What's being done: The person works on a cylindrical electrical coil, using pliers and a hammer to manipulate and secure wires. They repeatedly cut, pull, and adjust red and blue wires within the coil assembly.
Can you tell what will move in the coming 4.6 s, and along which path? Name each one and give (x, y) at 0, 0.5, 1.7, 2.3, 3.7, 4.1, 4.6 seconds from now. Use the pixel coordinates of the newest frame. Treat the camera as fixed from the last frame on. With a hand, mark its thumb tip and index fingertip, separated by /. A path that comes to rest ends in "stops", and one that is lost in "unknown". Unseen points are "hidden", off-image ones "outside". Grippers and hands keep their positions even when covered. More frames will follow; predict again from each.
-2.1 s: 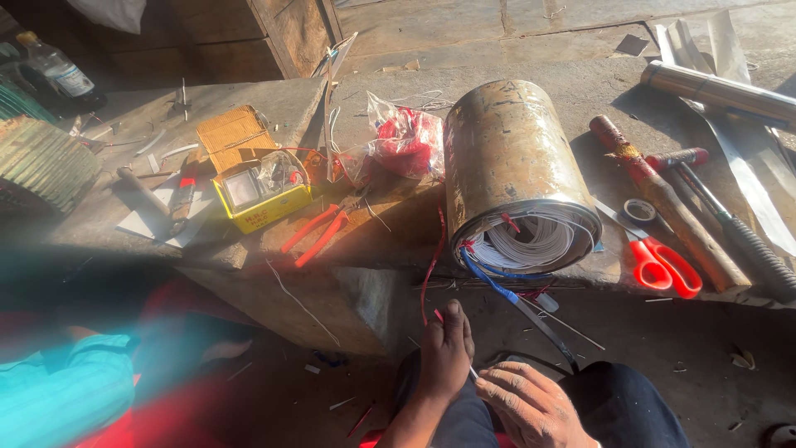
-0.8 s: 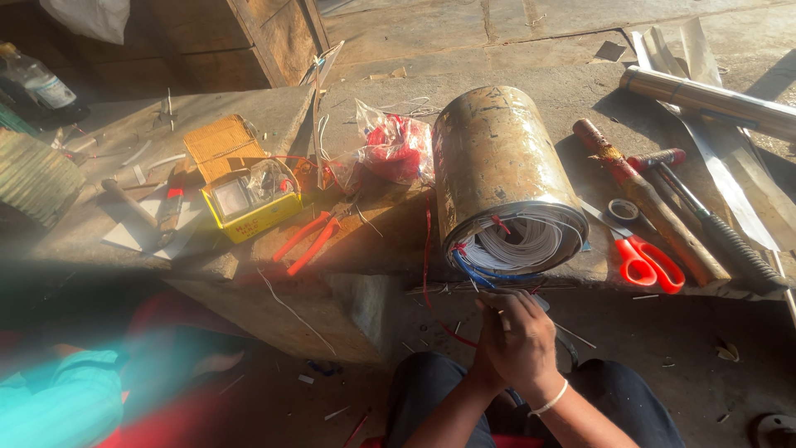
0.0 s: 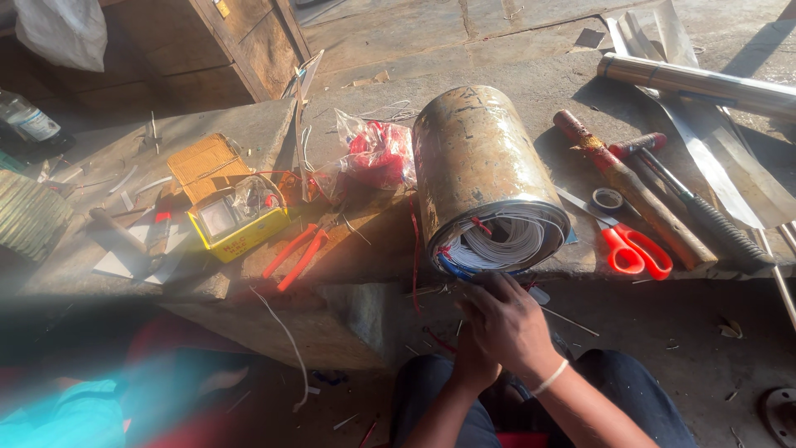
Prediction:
red tying ribbon: (438, 340) (464, 352) (441, 253) (445, 252) (477, 300) stops
bent white wire loop: (462, 288) (460, 287) hidden (450, 306) (446, 292) (447, 284) (438, 273)
black cable with blue taped end: (458, 273) (458, 273) hidden hidden (497, 300) (497, 299) (488, 292)
left hand: (507, 325)/(497, 301) (437, 321)/(450, 294) (449, 280)/(452, 293) (453, 332)/(451, 351) (455, 317)/(445, 345) (456, 301)/(447, 321) (442, 279)/(434, 284)
right hand: (465, 308)/(466, 284) (475, 360)/(464, 341) (475, 254)/(478, 250) (476, 271)/(478, 233) (496, 325)/(502, 321) (496, 323)/(501, 318) (494, 313)/(495, 304)

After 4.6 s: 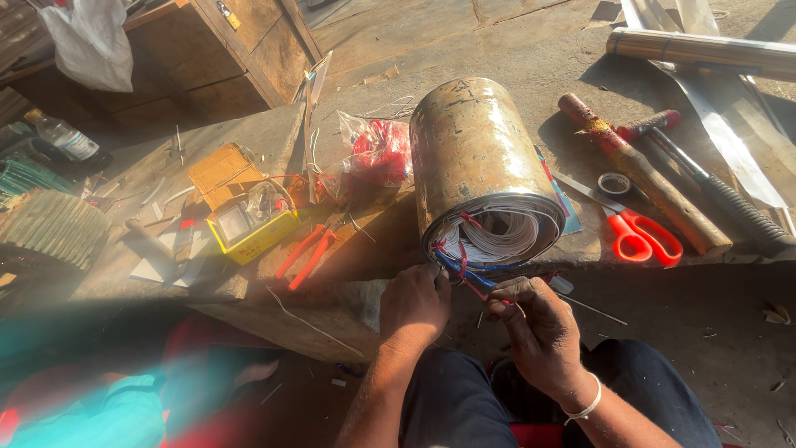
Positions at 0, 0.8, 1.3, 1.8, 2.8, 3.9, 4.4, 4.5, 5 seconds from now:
red tying ribbon: (476, 290) (512, 299) (535, 268) (565, 275) (435, 310) (470, 344) (475, 306) (468, 303) (465, 296)
black cable with blue taped end: (488, 285) (483, 282) (484, 278) (510, 285) (504, 291) hidden (490, 291) stops
left hand: (443, 273)/(437, 278) (455, 269)/(450, 288) (402, 199)/(390, 188) (397, 156)/(379, 156) (379, 312)/(386, 308) (448, 271)/(454, 285) (477, 330)/(481, 322) (467, 336)/(472, 331) (445, 320)/(461, 330)
right hand: (493, 305)/(493, 296) (480, 306)/(479, 294) (514, 278)/(509, 272) (541, 279)/(537, 265) (527, 275)/(521, 255) (484, 244)/(487, 232) (496, 243)/(499, 235) (491, 244)/(496, 239) (472, 240)/(479, 232)

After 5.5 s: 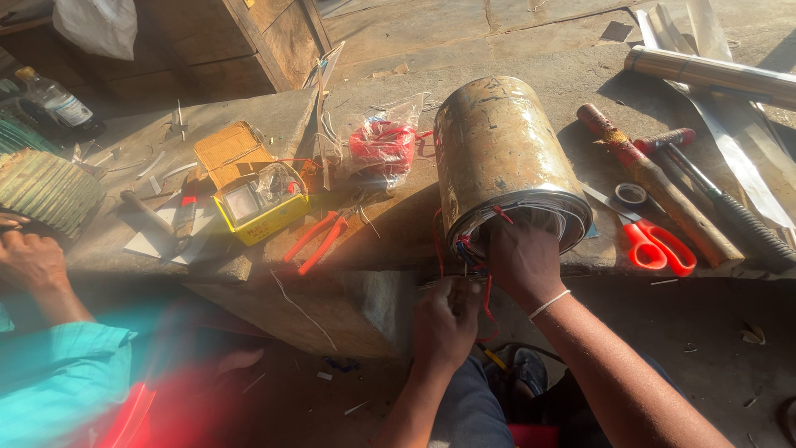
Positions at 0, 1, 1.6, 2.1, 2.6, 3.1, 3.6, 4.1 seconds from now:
red tying ribbon: (488, 299) (499, 254) (481, 268) (489, 266) (497, 263) (506, 261) (520, 332) (513, 307)
bent white wire loop: hidden (459, 269) (474, 320) (432, 275) (399, 238) (371, 208) stops
black cable with blue taped end: (506, 288) (506, 288) (508, 282) (512, 278) (517, 274) (522, 271) (512, 256) (518, 268)
left hand: (472, 284)/(471, 292) (474, 289)/(469, 300) (462, 346)/(450, 365) unknown
right hand: (490, 237)/(493, 237) (499, 224)/(508, 222) (499, 305)/(486, 291) unknown

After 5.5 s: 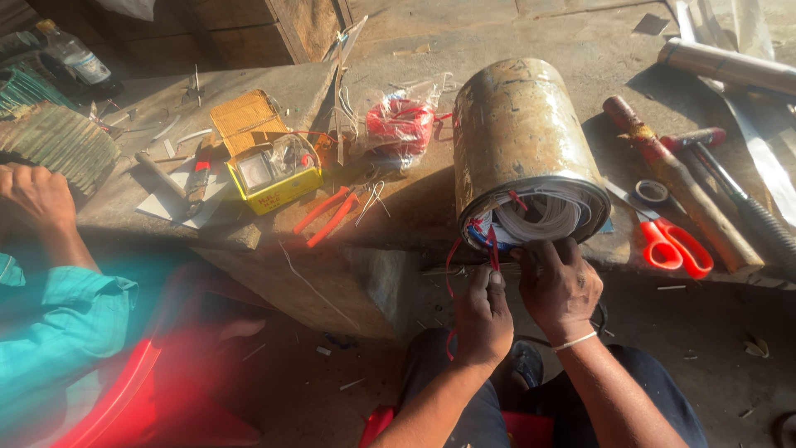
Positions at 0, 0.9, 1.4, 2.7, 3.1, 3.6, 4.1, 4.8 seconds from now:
red tying ribbon: (494, 255) (509, 299) (508, 292) (488, 314) (492, 246) (478, 356) (492, 364) (487, 245)
black cable with blue taped end: hidden hidden hidden hidden (540, 276) hidden hidden (497, 252)
left hand: (494, 274)/(500, 288) (464, 245)/(476, 257) (461, 255)/(472, 267) (495, 235)/(465, 229) (497, 251)/(493, 260) (479, 252)/(482, 263) (483, 258)/(489, 257) (479, 295)/(481, 281)
right hand: (517, 250)/(531, 249) (518, 259)/(519, 255) (513, 230)/(522, 239) (568, 241)/(546, 264) (480, 310)/(478, 306) (519, 244)/(518, 237) (508, 246)/(515, 244) (505, 263)/(497, 255)

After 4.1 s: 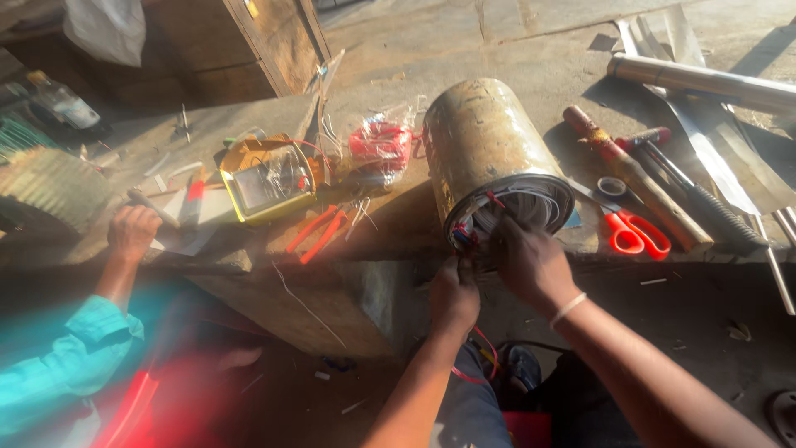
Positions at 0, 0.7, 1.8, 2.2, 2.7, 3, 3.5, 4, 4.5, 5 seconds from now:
cylindrical metal motor coil: (493, 167) (493, 167) (493, 167) (493, 167) (493, 167) (499, 169) (498, 168) (503, 167) (503, 163) (508, 158)
red tying ribbon: (486, 355) (471, 243) (486, 349) (482, 325) (482, 345) (469, 251) (474, 249) (479, 244) (502, 290) (513, 292)
black cable with blue taped end: hidden (481, 250) (480, 249) (493, 258) (511, 270) (522, 278) (522, 278) (504, 262) hidden hidden
left hand: (469, 256)/(474, 255) (467, 289)/(469, 276) (476, 274)/(480, 262) (481, 258)/(482, 254) (482, 269)/(478, 266) (454, 282)/(451, 281) (473, 268)/(475, 278) (490, 266)/(488, 262) (473, 286)/(485, 277) (492, 297)/(501, 286)
right hand: (490, 242)/(496, 240) (489, 259)/(481, 253) (486, 267)/(483, 268) (490, 267)/(490, 260) (485, 270)/(488, 259) (468, 271)/(466, 263) (479, 292)/(477, 271) (481, 291)/(479, 275) (501, 247)/(490, 240) (504, 251)/(498, 264)

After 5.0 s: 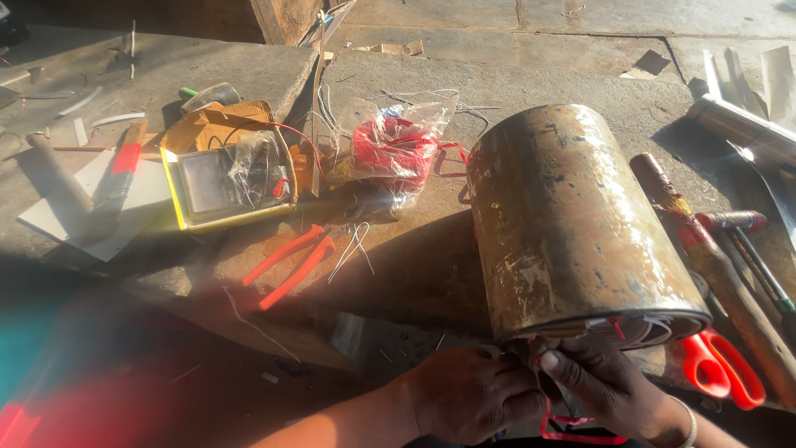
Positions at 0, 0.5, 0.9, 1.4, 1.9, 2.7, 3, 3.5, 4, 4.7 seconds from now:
red tying ribbon: (553, 423) (544, 408) (538, 397) (521, 382) (505, 384) (551, 386) (534, 383) outside (553, 409) (509, 379)
black cable with blue taped end: hidden hidden hidden (518, 342) (554, 388) (562, 401) (562, 401) (556, 378) (558, 384) (562, 393)
left hand: (521, 421)/(534, 403) (510, 404)/(517, 399) (509, 406)/(513, 388) (512, 366)/(509, 361) (483, 352)/(491, 357) (466, 349)/(476, 350) (500, 384)/(509, 379) (534, 412)/(535, 403) (514, 420)/(524, 411) (550, 389)/(504, 359)
right hand: (549, 360)/(534, 371) (564, 395)/(538, 377) (554, 418)/(538, 407) (527, 376)/(536, 367) (528, 374)/(546, 354) (712, 382)/(730, 391) (541, 401)/(569, 373) (573, 384)/(552, 392) (574, 416)/(552, 394) (645, 441)/(632, 404)

